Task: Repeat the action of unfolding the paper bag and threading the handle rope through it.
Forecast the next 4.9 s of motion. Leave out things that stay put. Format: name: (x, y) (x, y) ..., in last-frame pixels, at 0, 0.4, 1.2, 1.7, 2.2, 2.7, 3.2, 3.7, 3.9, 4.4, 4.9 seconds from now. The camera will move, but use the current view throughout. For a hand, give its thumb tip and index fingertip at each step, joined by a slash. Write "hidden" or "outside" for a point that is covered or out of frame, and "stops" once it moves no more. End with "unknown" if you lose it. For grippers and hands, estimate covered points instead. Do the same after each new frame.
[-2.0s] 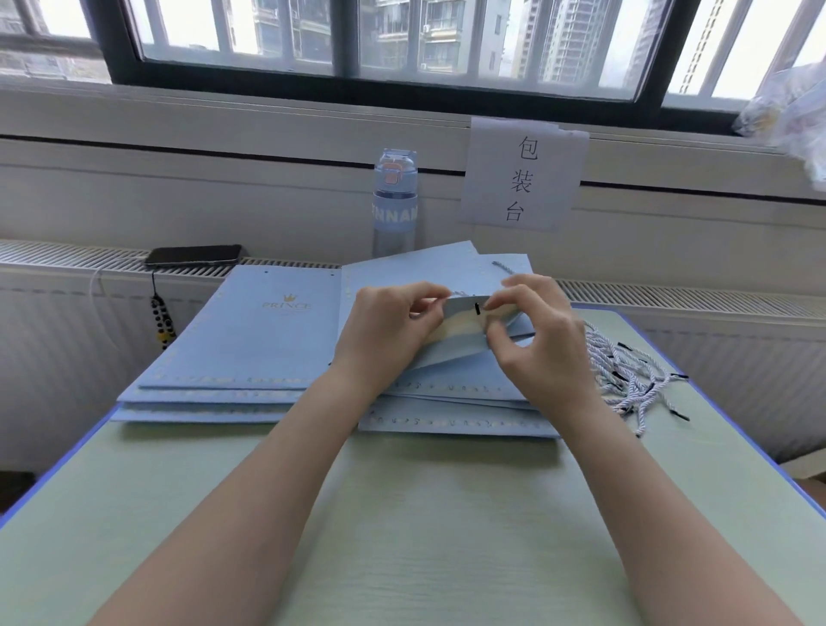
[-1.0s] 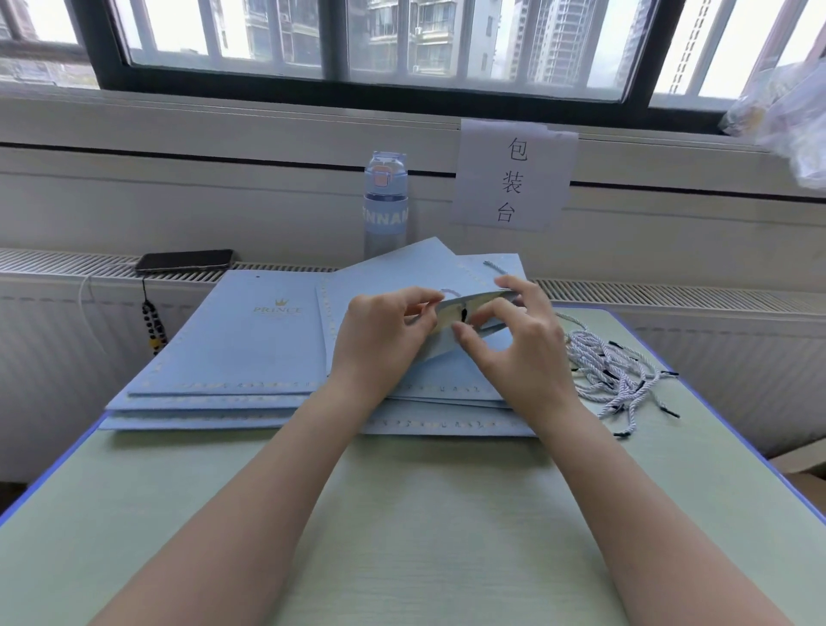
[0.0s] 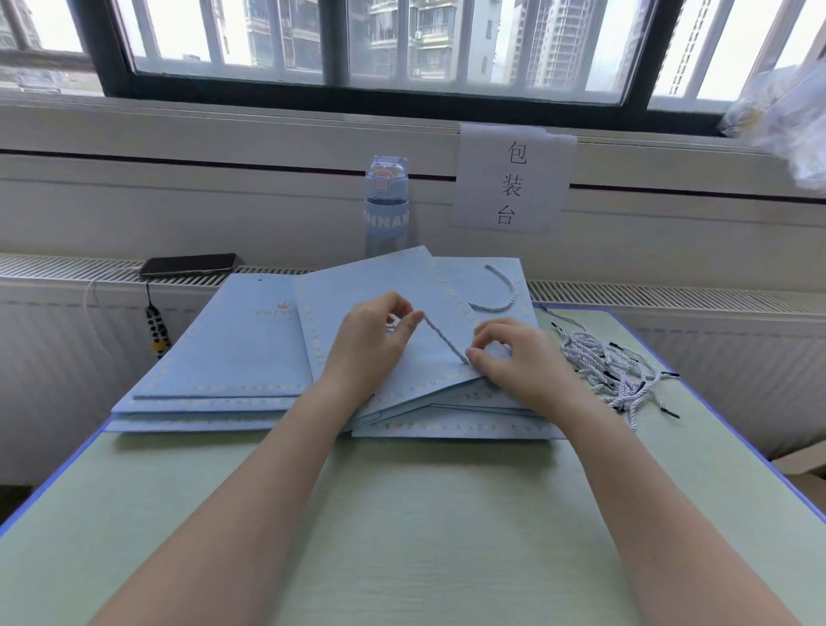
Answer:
light blue paper bag: (387, 323) (397, 328) (438, 332) (452, 312) (480, 311) (476, 292) (478, 237) (450, 288) (446, 308) (446, 321) (449, 317)
twisted handle rope: (423, 319) (419, 326) (384, 331) (381, 297) (447, 319) (487, 286) (477, 298) (507, 345) (517, 361) (523, 381) (523, 381)
twisted handle rope: hidden hidden hidden hidden hidden hidden hidden hidden hidden (573, 363) (565, 280)
left hand: (419, 311)/(412, 318) (414, 319)/(396, 312) (390, 328)/(385, 308) (379, 300)/(379, 271) (480, 334)/(465, 266) (456, 332)/(470, 314) (440, 286)/(413, 229) (496, 380)/(481, 309) (480, 385)/(485, 328) (452, 400)/(477, 369) (443, 398)/(483, 383)
right hand: (466, 352)/(470, 356) (466, 355)/(462, 341) (526, 328)/(521, 309) (563, 290)/(561, 279) (600, 292)/(593, 282) (553, 277)/(555, 259) (556, 269)/(550, 261) (507, 302)/(577, 247) (539, 301)/(561, 272) (572, 379)/(564, 388) (582, 277)/(580, 281)

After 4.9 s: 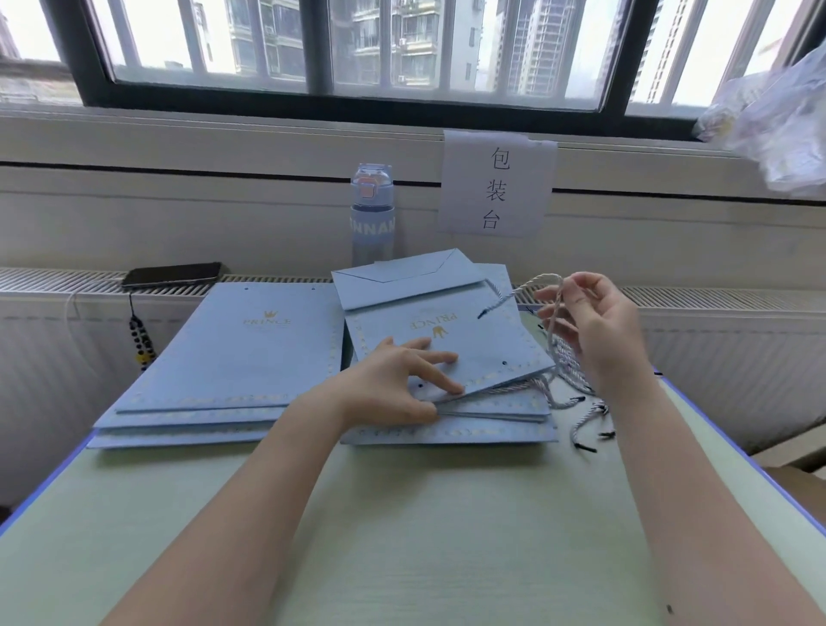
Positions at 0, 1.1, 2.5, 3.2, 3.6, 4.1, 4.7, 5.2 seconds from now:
light blue paper bag: (436, 323) (428, 323) (458, 325) (471, 322) (470, 321) (484, 327) (482, 325) (475, 322)
twisted handle rope: (549, 284) (460, 317) (443, 371) (452, 345) (449, 350) (453, 359) (433, 365) (536, 424)
left hand: (431, 403)/(471, 387) (443, 347)/(440, 313) (417, 396)/(402, 311) (440, 393)/(413, 314) (414, 362)/(422, 342) (438, 382)/(427, 368) (443, 384)/(430, 369) (438, 348)/(425, 348)
right hand: (564, 281)/(563, 285) (479, 315)/(470, 306) (437, 369)/(428, 371) (455, 340)/(447, 337) (454, 344)/(442, 342) (463, 350)/(446, 358) (444, 361)/(427, 362) (449, 345)/(443, 365)

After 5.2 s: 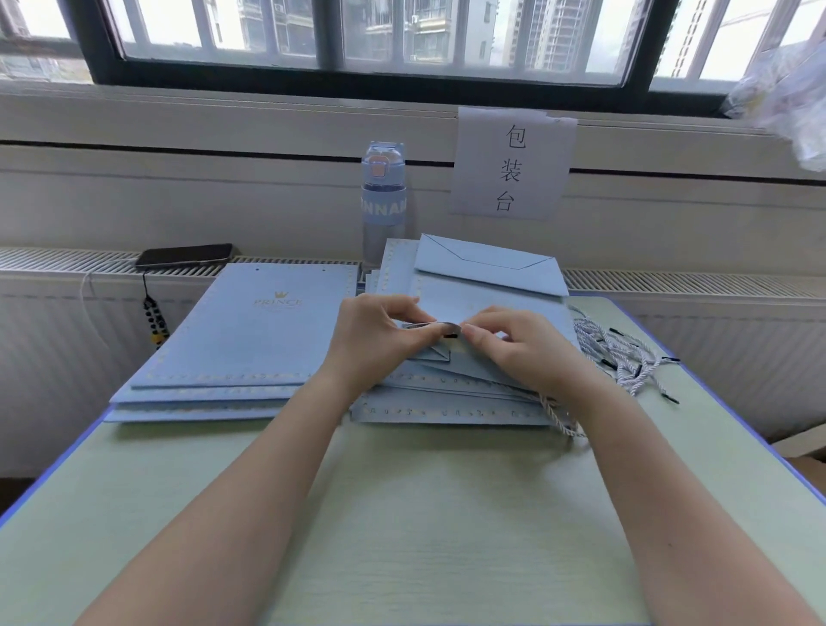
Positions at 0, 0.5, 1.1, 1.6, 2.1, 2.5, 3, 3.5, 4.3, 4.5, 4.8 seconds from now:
light blue paper bag: (488, 303) (486, 291) (469, 283) (448, 278) (425, 266) (422, 307) (422, 307) (415, 308) (415, 292) stops
twisted handle rope: hidden hidden (479, 359) (500, 386) (437, 351) (444, 391) (444, 391) (444, 391) (438, 387) (438, 389) (446, 383)
twisted handle rope: (549, 407) (444, 321) (439, 309) (501, 278) (556, 269) (460, 308) (412, 306) (415, 313) (453, 304) (458, 308) (468, 315)
left hand: (450, 328)/(436, 329) (441, 306)/(425, 319) (438, 297)/(424, 307) (402, 286)/(398, 289) (339, 248)/(346, 257) (443, 311)/(442, 305) (347, 302)/(359, 293) (449, 373)/(440, 329) (438, 299)/(429, 304) (441, 301)/(432, 306) (437, 291)/(432, 293)
right hand: (461, 326)/(454, 346) (465, 307)/(457, 296) (480, 303)/(479, 309) (536, 272)/(531, 260) (621, 261)/(618, 259) (526, 293)/(511, 287) (495, 312)/(491, 298) (470, 336)/(460, 316) (479, 300)/(467, 277) (474, 315)/(468, 292) (489, 291)/(483, 260)

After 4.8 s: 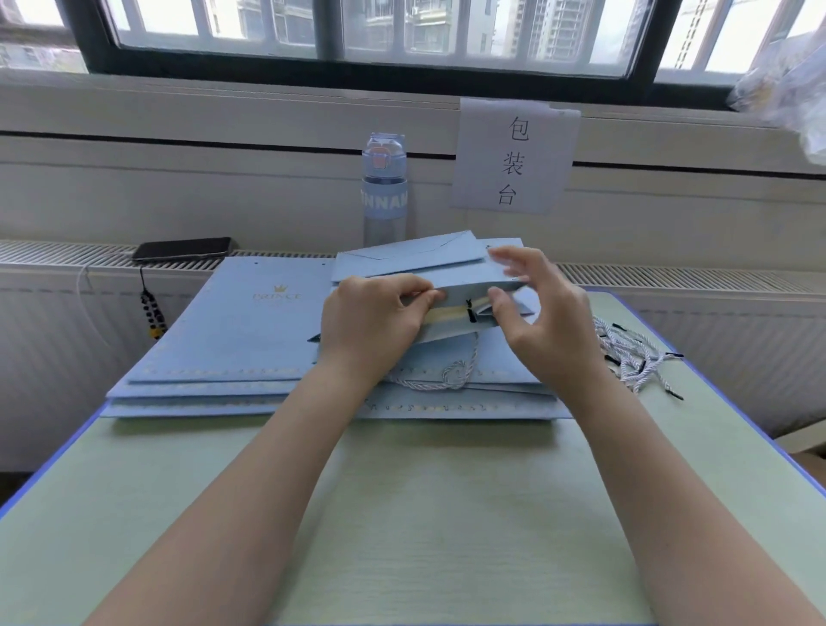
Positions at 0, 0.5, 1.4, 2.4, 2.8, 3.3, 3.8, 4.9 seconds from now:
light blue paper bag: (419, 281) (411, 279) (394, 314) (454, 327) (459, 321) (494, 221) (438, 199) (458, 301)
twisted handle rope: (448, 378) (452, 369) (455, 386) hidden hidden (522, 282) (448, 190) (468, 254)
twisted handle rope: (471, 310) (457, 281) (420, 321) (500, 294) (519, 291) (554, 159) hidden hidden
left hand: (440, 285)/(434, 286) (442, 289)/(440, 288) (408, 332)/(396, 303) (412, 297)/(391, 255) (504, 411)/(518, 340) (434, 240)/(435, 297) (361, 223)/(358, 223) (416, 327)/(374, 281)
right hand: (492, 285)/(486, 254) (482, 291)/(491, 291) (470, 330)/(469, 335) (573, 255)/(575, 263) (594, 272)/(586, 267) (545, 282)/(571, 223) (534, 267)/(531, 256) (502, 327)/(526, 306)

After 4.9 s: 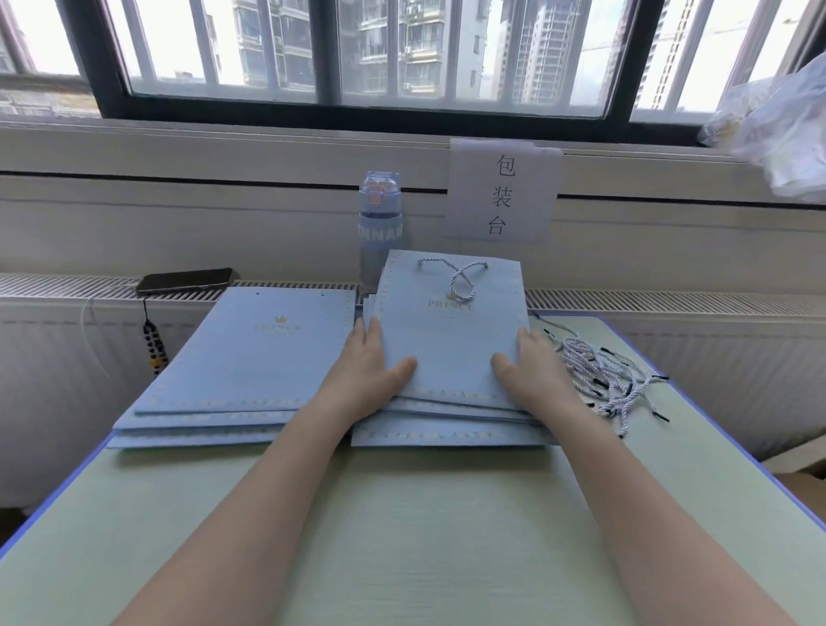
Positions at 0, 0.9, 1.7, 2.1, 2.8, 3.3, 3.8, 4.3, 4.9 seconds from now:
light blue paper bag: (452, 329) (463, 335) (465, 406) stops
light blue paper bag: (257, 347) (257, 347) (257, 347) (264, 348) (249, 277) (467, 301) (481, 311) (471, 293) (466, 316)
twisted handle rope: (460, 284) (468, 299) (445, 311) (445, 311) (445, 311) hidden hidden hidden hidden
left hand: (412, 354)/(371, 311) (484, 315)/(457, 276) (429, 402)/(424, 358) (325, 404)/(300, 353) (153, 303)/(197, 274) (371, 329)/(424, 321) (430, 387)/(444, 330) (411, 318)/(458, 320) (412, 347)/(416, 343)
right hand: (494, 353)/(517, 332) (485, 352)/(480, 329) (473, 352)/(473, 341) (394, 400)/(381, 361) (406, 374)/(399, 332) (574, 278)/(618, 285) (576, 315)/(594, 302) (579, 308)/(581, 278) (541, 333)/(558, 305)

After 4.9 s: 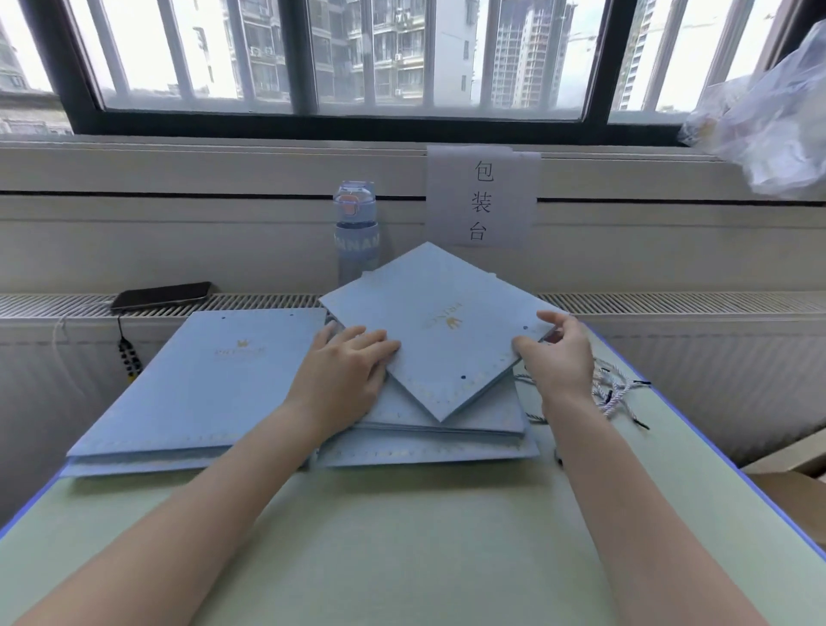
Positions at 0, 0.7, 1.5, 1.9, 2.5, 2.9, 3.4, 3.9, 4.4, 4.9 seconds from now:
light blue paper bag: (439, 325) (408, 317) (414, 324) (414, 324) (418, 324) (422, 325) (414, 327) (413, 324) (415, 306) (417, 312)
twisted handle rope: hidden (552, 380) (477, 353) (485, 344) (511, 344) (515, 350) (510, 356) (518, 364) (436, 322) (435, 343)
left hand: (383, 360)/(390, 355) (428, 390)/(424, 345) (420, 384)/(425, 368) (401, 364)/(413, 351) (428, 422)/(402, 336) (413, 402)/(400, 338) (407, 392)/(402, 383) (403, 381)/(397, 384) (380, 334)/(386, 359) (390, 355)/(404, 342)
right hand: (516, 340)/(533, 311) (526, 410)/(521, 409) (426, 353)/(424, 351) (437, 357)/(436, 359) (440, 369)/(425, 365) (423, 377)/(415, 381) (423, 373)/(414, 377) (433, 363)/(415, 373) (436, 337)/(431, 331) (426, 368)/(421, 360)

